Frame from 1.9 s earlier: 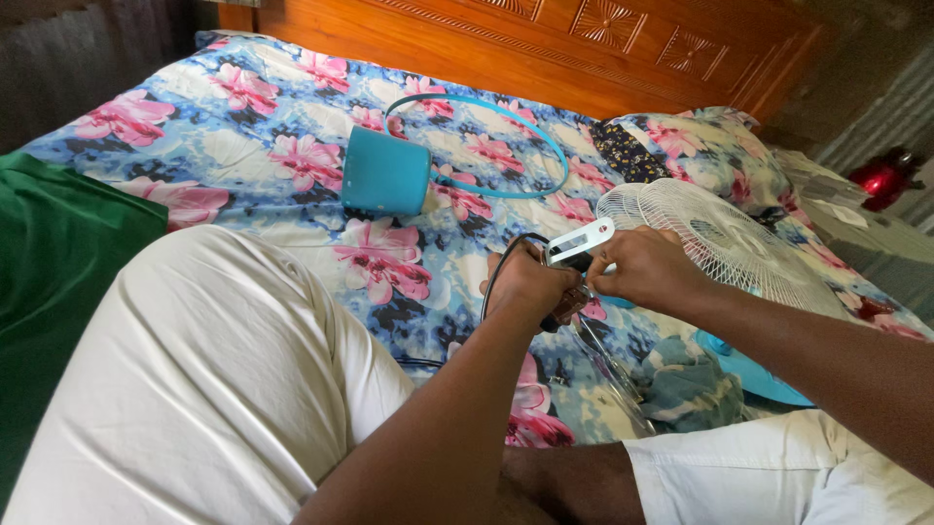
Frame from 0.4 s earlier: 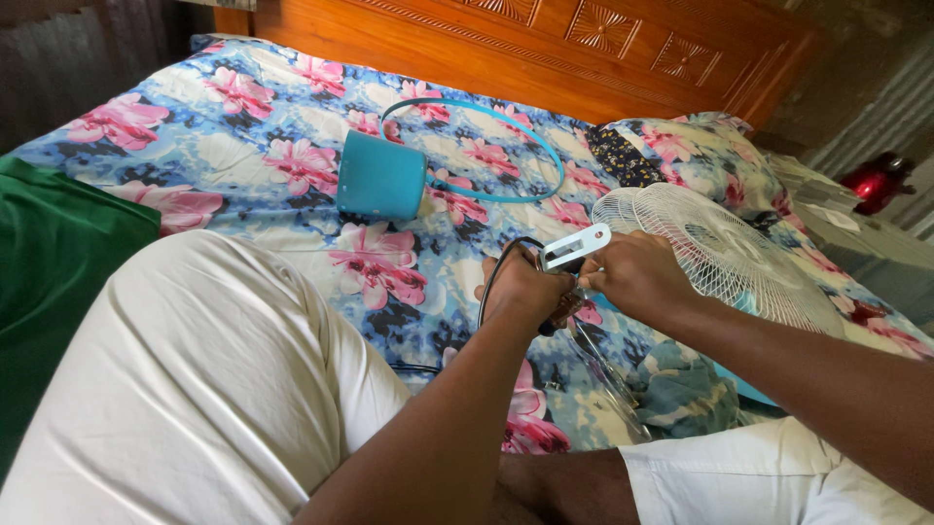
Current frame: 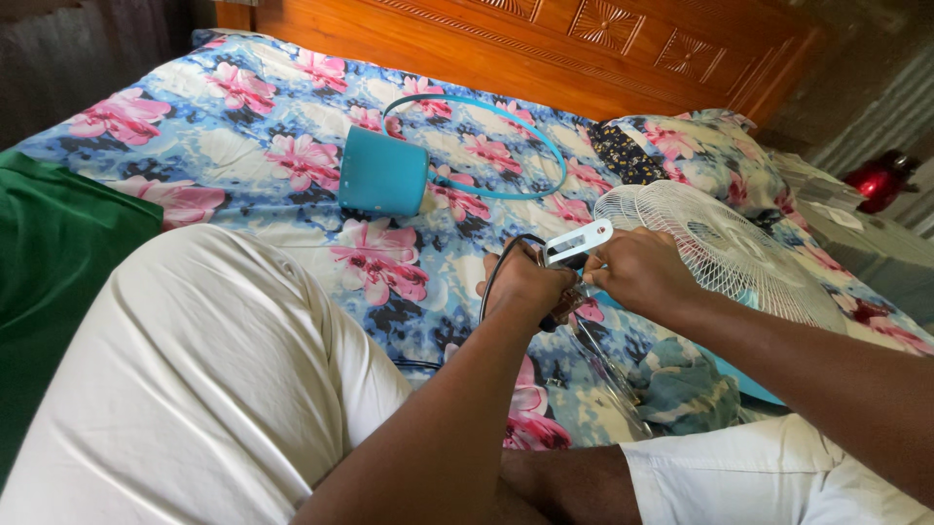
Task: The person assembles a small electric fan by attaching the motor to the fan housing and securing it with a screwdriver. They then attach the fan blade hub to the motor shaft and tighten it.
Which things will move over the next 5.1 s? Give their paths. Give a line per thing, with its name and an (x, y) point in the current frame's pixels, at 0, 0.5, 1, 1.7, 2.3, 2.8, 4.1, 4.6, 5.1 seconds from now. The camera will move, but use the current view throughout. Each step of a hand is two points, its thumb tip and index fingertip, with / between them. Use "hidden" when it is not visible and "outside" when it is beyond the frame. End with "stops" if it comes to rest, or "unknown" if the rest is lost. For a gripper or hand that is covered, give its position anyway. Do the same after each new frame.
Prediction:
copper-coloured fan motor with black cord: (560, 298) (558, 295) (557, 296) (548, 291) (549, 291) (554, 291) (529, 291) (514, 288) (515, 289)
U-shaped metal bracket: (576, 246) (571, 243) (570, 244) (553, 234) (555, 234) (557, 233) (567, 251) (532, 237) (534, 237)
left hand: (577, 282)/(536, 261) (577, 279)/(535, 259) (577, 278)/(533, 261) (564, 265)/(520, 254) (566, 266)/(523, 255) (566, 270)/(525, 259) (541, 257)/(555, 275) (510, 233)/(513, 247) (510, 242)/(512, 252)
right hand: (588, 280)/(596, 279) (589, 267)/(602, 270) (588, 276)/(597, 275) (583, 261)/(593, 258) (592, 279)/(586, 273) (596, 252)/(605, 243) (535, 241)/(536, 245) (523, 223)/(520, 229) (529, 221)/(525, 221)

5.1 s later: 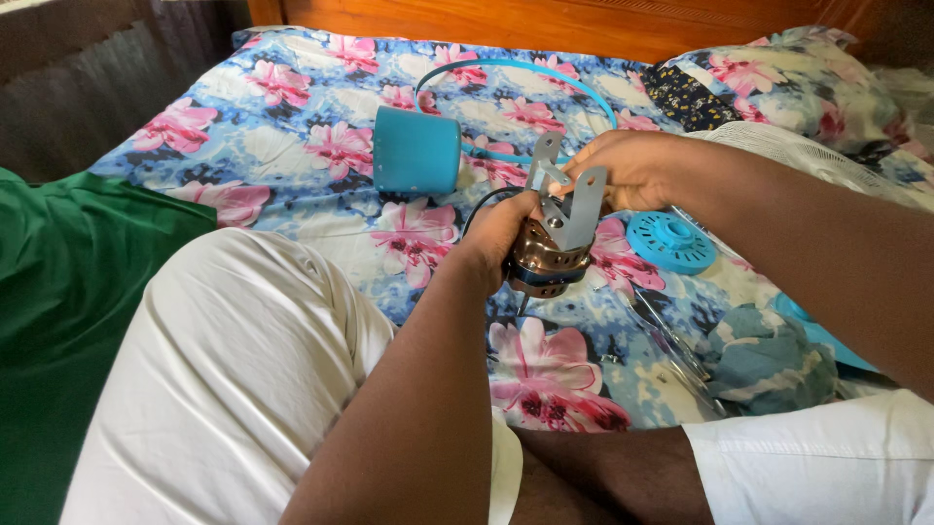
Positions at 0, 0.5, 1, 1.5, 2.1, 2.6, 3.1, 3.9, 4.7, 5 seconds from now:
left hand: (537, 210)/(542, 220) (545, 209)/(550, 218) (534, 211)/(538, 220) (530, 206)/(528, 205) (537, 201)/(546, 204) (540, 201)/(541, 194) (539, 204)/(541, 190) (548, 195)/(544, 198) stops
right hand: (559, 184)/(556, 184) (550, 187)/(557, 192) (561, 182)/(565, 190) (575, 185)/(567, 192) (579, 185)/(573, 192) (587, 178)/(585, 192) (581, 177)/(577, 185) (550, 190)/(556, 198) (559, 191)/(561, 194) (549, 190)/(558, 194)

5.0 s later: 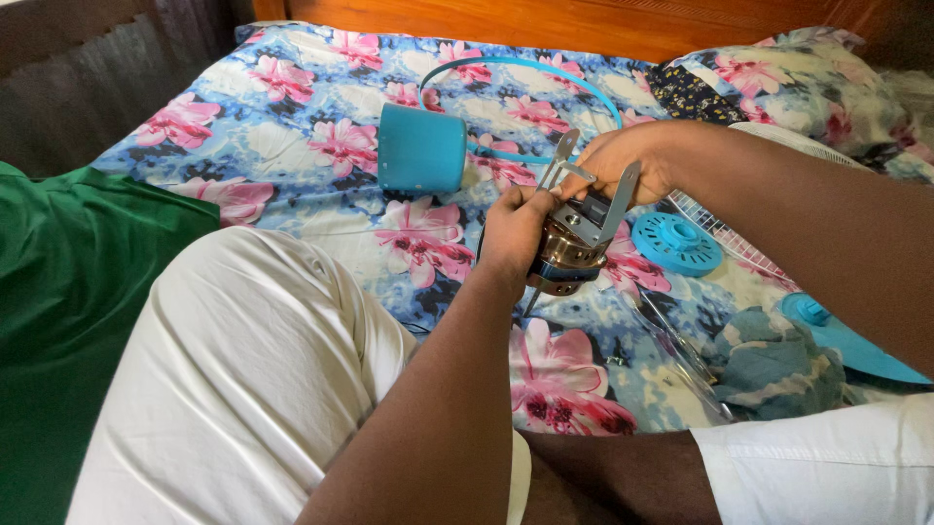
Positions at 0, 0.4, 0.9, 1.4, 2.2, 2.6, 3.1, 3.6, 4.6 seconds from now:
slim tester screwdriver: (664, 325) (664, 325) (664, 325) (664, 325) (664, 325) (664, 325) (667, 327) (722, 246) (589, 163)
right hand: (558, 191)/(566, 195) (555, 189)/(561, 195) (556, 189)/(554, 195) (559, 188)/(569, 192) (556, 192)/(579, 196) (573, 174)/(577, 182) (676, 347)/(701, 349) (702, 232)/(710, 248) (627, 168)/(615, 151)

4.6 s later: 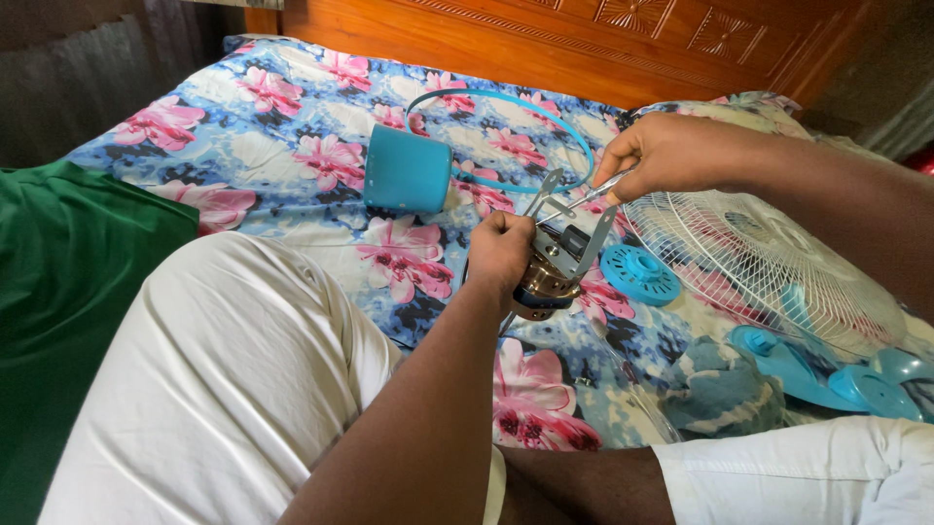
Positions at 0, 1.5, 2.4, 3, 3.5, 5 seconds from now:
U-shaped metal bracket: (566, 233) (560, 229) (569, 236) (575, 236) (578, 238) (589, 238)
slim tester screwdriver: (587, 197) (573, 180) (628, 141) (604, 223) (605, 227) (629, 252)
left hand: (529, 224)/(530, 230) (525, 219)/(526, 225) (535, 222)/(535, 229) (532, 228)/(537, 231) (534, 231)/(540, 234) (549, 233)/(567, 226)
right hand: (611, 204)/(600, 187) (570, 166)/(601, 169) (636, 120)/(646, 127) (552, 230)/(548, 229) (551, 237)/(546, 237) (561, 233)/(570, 232)

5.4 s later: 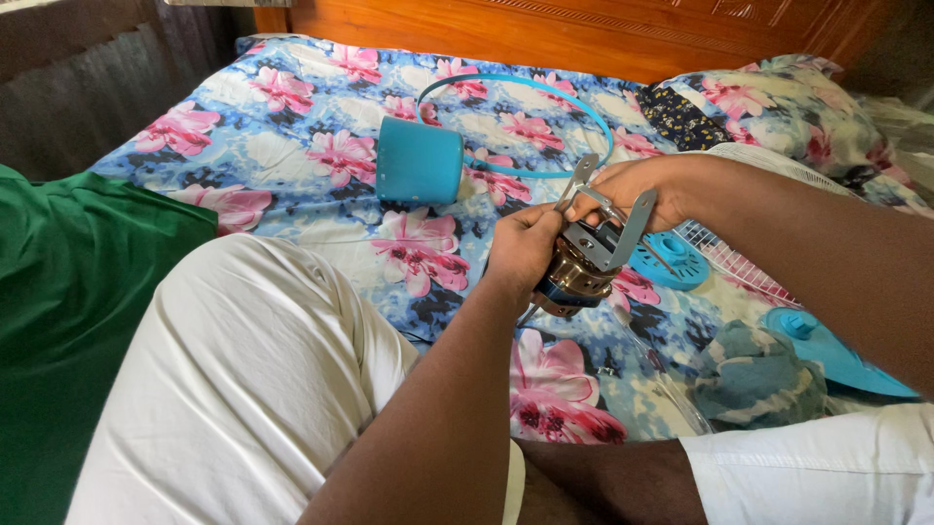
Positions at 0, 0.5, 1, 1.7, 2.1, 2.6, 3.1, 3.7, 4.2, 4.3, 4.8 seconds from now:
copper-coloured fan motor with black cord: (574, 277) (574, 276) (575, 277) (574, 278) (574, 278) (578, 284) (586, 285) (585, 285) (589, 281) (594, 280) (584, 265)
U-shaped metal bracket: (603, 223) (604, 222) (606, 223) (606, 225) (602, 222) (618, 227) (627, 237) (628, 239) (654, 226) (676, 222) (748, 284)
slim tester screwdriver: (642, 242) (641, 246) (644, 243) (644, 242) (636, 250) (637, 260) (636, 263) (657, 255) (710, 295) (707, 279) (767, 256)
left hand: (559, 220)/(577, 212) (557, 217)/(576, 211) (558, 219)/(576, 212) (560, 217)/(575, 215) (557, 218)/(573, 214) (566, 223)/(579, 217) (578, 230)/(568, 211) (577, 234)/(575, 221) (577, 234)/(578, 217) (583, 232)/(586, 218) (561, 215)/(566, 217)
right hand: (570, 213)/(575, 217) (575, 207)/(577, 212) (571, 214)/(579, 218) (574, 214)/(581, 218) (585, 216)/(583, 210) (591, 232)/(577, 223) (583, 228)/(574, 218) (601, 214)/(597, 210) (691, 215)/(682, 233) (665, 221)/(662, 231) (734, 270)/(740, 276)

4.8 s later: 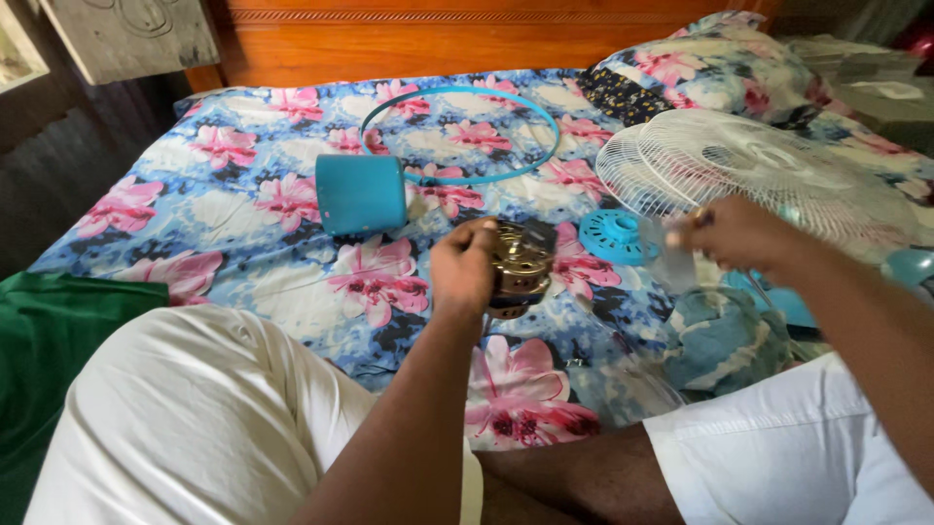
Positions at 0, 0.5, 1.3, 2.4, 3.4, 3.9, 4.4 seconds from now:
copper-coloured fan motor with black cord: (517, 270) (510, 301) (506, 298) (520, 320) stops
U-shaped metal bracket: (671, 260) hidden hidden (671, 293) stops
slim tester screwdriver: (703, 222) (659, 273) (677, 321) (591, 334) (592, 223) (596, 219) (602, 221)
left hand: (490, 224)/(498, 223) (519, 295)/(523, 277) (524, 322)/(475, 250) (548, 274)/(551, 280) (492, 235)/(505, 233) (496, 231)/(510, 229) (506, 236)/(519, 236)
right hand: (675, 242)/(684, 246) (648, 291)/(642, 289) (616, 307)/(626, 313) (561, 267)/(558, 277) (641, 210)/(636, 219) (641, 206)/(638, 209) (640, 212)/(636, 207)

